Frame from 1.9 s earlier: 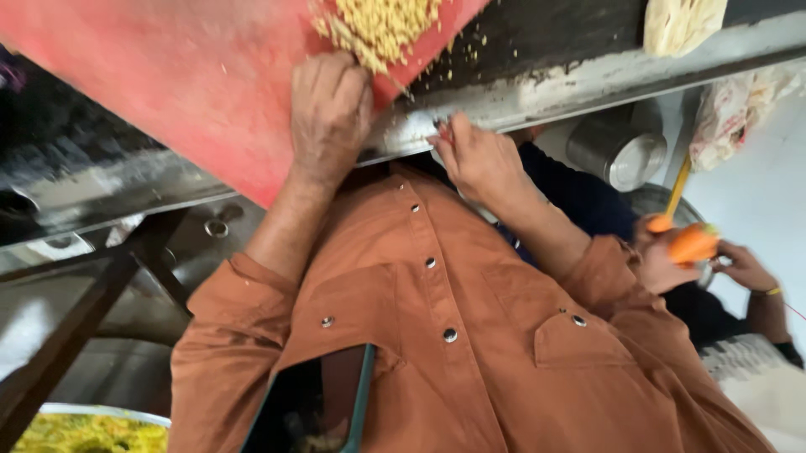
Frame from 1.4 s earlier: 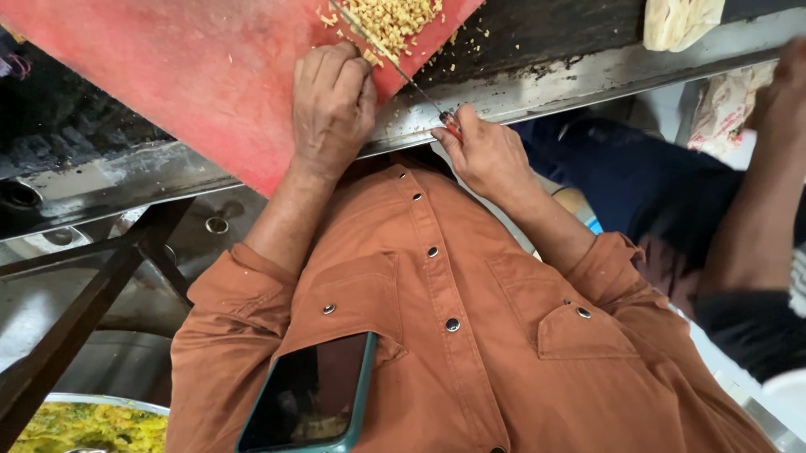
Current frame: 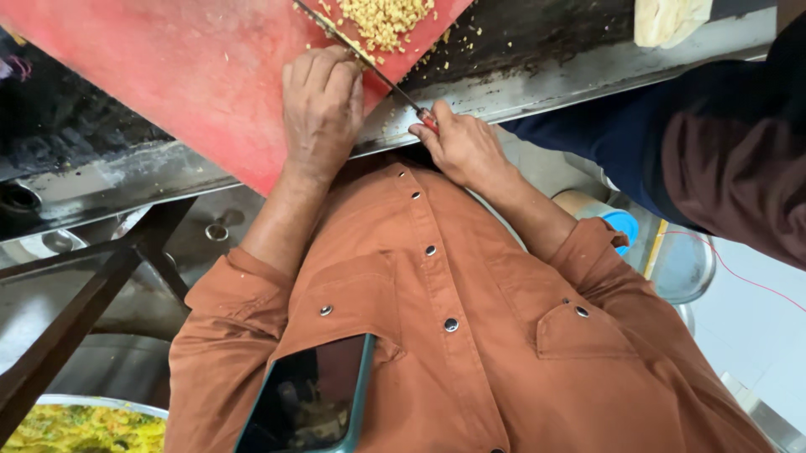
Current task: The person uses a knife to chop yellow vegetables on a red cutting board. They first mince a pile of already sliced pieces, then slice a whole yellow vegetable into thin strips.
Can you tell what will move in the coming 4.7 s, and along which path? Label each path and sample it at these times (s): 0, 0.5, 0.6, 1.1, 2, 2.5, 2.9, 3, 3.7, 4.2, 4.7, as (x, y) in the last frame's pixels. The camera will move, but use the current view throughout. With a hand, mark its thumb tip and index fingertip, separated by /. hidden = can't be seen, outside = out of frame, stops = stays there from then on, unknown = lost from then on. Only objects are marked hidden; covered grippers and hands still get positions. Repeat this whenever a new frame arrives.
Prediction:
long knife with red and blue handle: (390, 84) (394, 84) (396, 82) (454, 16) (409, 91) (406, 86) (400, 86) (397, 89) (410, 83) (397, 87) (412, 86)
pile of minced ginger: (385, 18) (385, 18) (385, 18) (397, 8) (402, 32) stops
bunch of thin ginger strips: (351, 48) (345, 42) (347, 41) (365, 73) (371, 63) stops
right hand: (418, 126)/(441, 118) (415, 122)/(440, 115) (414, 118)/(438, 109) (462, 47)/(481, 43) (434, 134)/(454, 126) (424, 126)/(446, 116) (418, 123)/(441, 115) (420, 125)/(443, 117) (422, 120)/(446, 114) (419, 127)/(444, 117) (426, 129)/(449, 123)

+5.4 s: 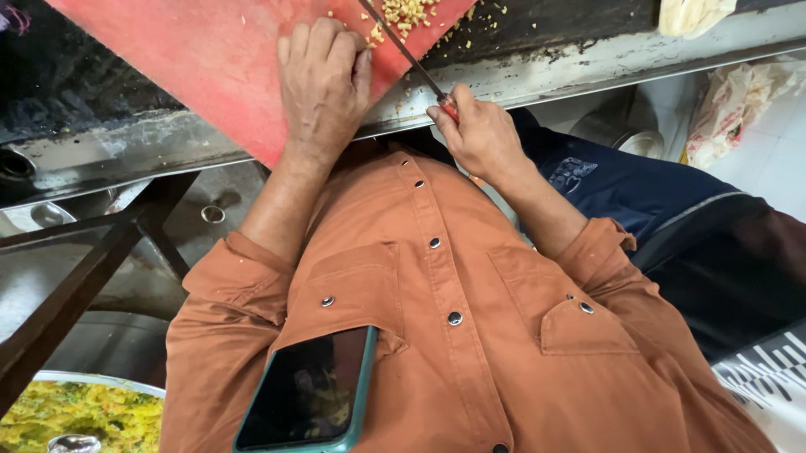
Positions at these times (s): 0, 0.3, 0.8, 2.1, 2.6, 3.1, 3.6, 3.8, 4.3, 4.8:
long knife with red and blue handle: (418, 68) (407, 80) (409, 76) (463, 2) outside outside outside (459, 84) outside (633, 63)
pile of minced ginger: (405, 11) (405, 11) (405, 11) outside outside outside outside stops
left hand: (360, 58)/(358, 46) (356, 60)/(355, 49) (354, 57)/(352, 52) (286, 49)/(276, 52) (285, 49)/(273, 49) (280, 52)/(267, 47) (261, 56)/(249, 53) (236, 54)/(226, 42) (227, 57)/(222, 54) (219, 62)/(208, 53)
right hand: (429, 112)/(453, 106) (426, 118)/(450, 112) (432, 120)/(457, 114) (459, 50)/(473, 44) (461, 51)/(475, 44) (497, 12)/(511, 7) (497, 38)/(506, 34) (462, 96)/(473, 86) outside (579, 96)/(565, 107)

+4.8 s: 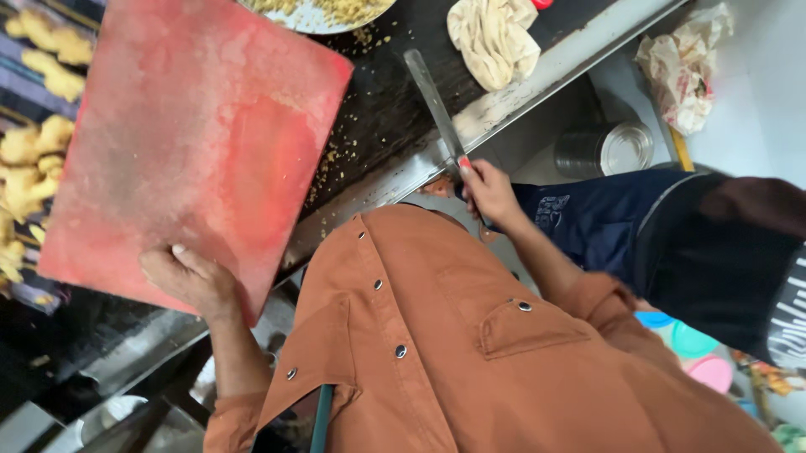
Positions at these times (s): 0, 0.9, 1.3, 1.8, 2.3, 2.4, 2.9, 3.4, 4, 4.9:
long knife with red and blue handle: (450, 136) (334, 155) (335, 174) (347, 58) (351, 87) (334, 72) (292, 78) (281, 83) (281, 83) (301, 69)
left hand: (180, 244)/(174, 241) (175, 210)/(172, 211) (158, 227)/(155, 228) (170, 222)/(166, 220) (201, 204)/(189, 205) (212, 206)/(200, 209) (232, 204)/(221, 210) (235, 201)/(224, 207) (242, 187)/(184, 190) unknown
right hand: (461, 162)/(458, 173) (366, 183)/(368, 172) (374, 187)/(375, 173) (385, 106)/(392, 87) (390, 113)/(389, 87) (390, 105)/(383, 73) (369, 88)/(357, 54) (411, 122)/(410, 117) (380, 147)/(377, 143) (396, 125)/(399, 97)

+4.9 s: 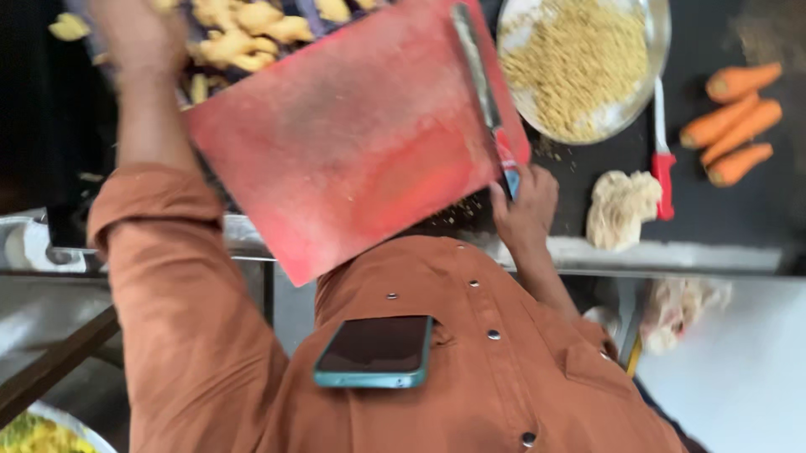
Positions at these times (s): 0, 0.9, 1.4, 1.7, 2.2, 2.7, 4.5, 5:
long knife with red and blue handle: (489, 107) (471, 161) (460, 157) (457, 154) (456, 155) (451, 155) (499, 154) (464, 157)
peeled yellow ginger piece: hidden (401, 133) (413, 140) (417, 135) (420, 135) (422, 137) (442, 145) (423, 133)
right hand: (498, 190)/(517, 174) (487, 210)/(498, 197) (473, 204)/(482, 195) (470, 206)/(478, 195) (469, 208)/(478, 198) (463, 204)/(477, 197) (500, 195)/(500, 199) (476, 207)/(487, 201)

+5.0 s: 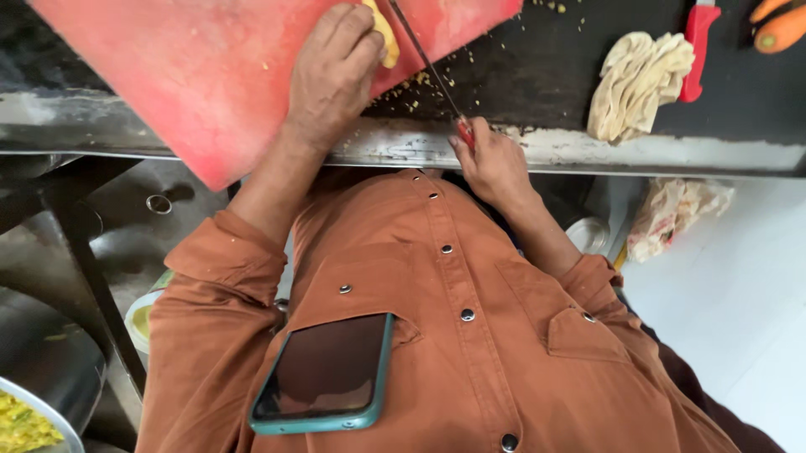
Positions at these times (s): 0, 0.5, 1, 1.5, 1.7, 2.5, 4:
long knife with red and blue handle: (437, 79) (423, 102) (410, 87) (417, 98) (404, 76) (408, 73) (408, 80)
right hand: (454, 142)/(469, 132) (443, 151)/(461, 142) (428, 139)/(448, 132) (441, 155)/(464, 148) (423, 132)/(443, 124) (425, 136)/(445, 127) (423, 140)/(445, 135)

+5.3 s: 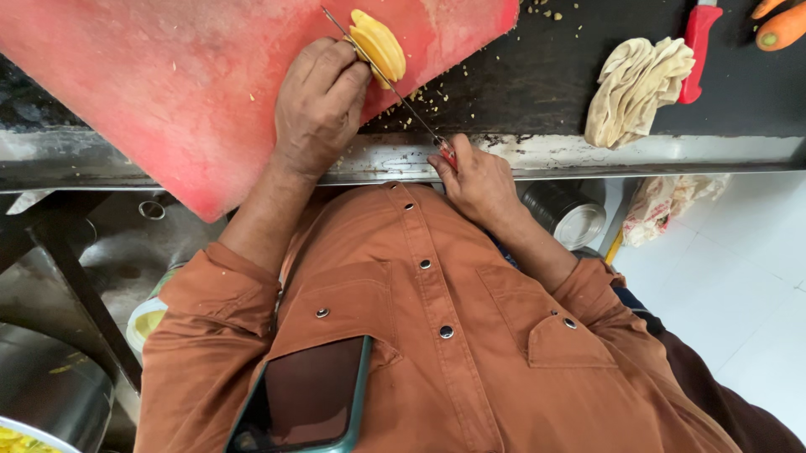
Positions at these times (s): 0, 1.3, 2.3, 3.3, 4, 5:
peeled yellow ginger piece: (375, 48) (381, 55) (382, 48) (388, 61) stops
left hand: (364, 77)/(365, 63) (375, 86)/(375, 62) (367, 81)/(369, 65) (369, 86)/(364, 75) (369, 65)/(348, 65) (347, 66)/(333, 78)
right hand: (433, 159)/(453, 150) (428, 153)/(451, 143) (433, 156)/(454, 146) (432, 151)/(452, 143) (431, 151)/(451, 148) (419, 150)/(436, 143)

